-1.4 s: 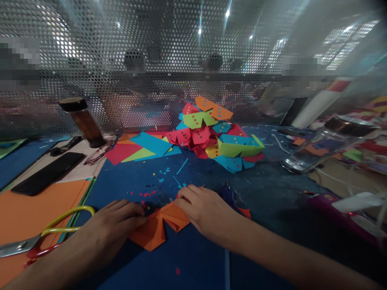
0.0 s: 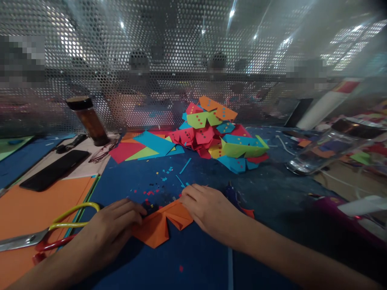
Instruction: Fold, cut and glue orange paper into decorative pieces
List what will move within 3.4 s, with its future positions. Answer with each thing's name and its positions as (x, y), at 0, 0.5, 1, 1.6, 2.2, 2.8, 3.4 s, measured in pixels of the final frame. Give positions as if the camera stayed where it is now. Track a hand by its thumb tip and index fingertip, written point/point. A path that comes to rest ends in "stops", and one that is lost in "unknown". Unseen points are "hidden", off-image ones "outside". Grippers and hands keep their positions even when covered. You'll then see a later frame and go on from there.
folded orange paper piece: (163, 220) (164, 219) (164, 220) (166, 212) (166, 205) (172, 212) (171, 219)
left hand: (132, 218)/(142, 226) (141, 216)/(144, 220) (141, 216)/(143, 220) (142, 214)/(137, 222) (145, 211)/(140, 219) (152, 222)/(147, 230) (186, 189)/(178, 195)
right hand: (191, 204)/(183, 205) (189, 201)/(183, 201) (189, 199)/(186, 203) (191, 185)/(190, 185) (190, 174)/(187, 177) (189, 178)/(190, 185) (184, 184)/(189, 190)

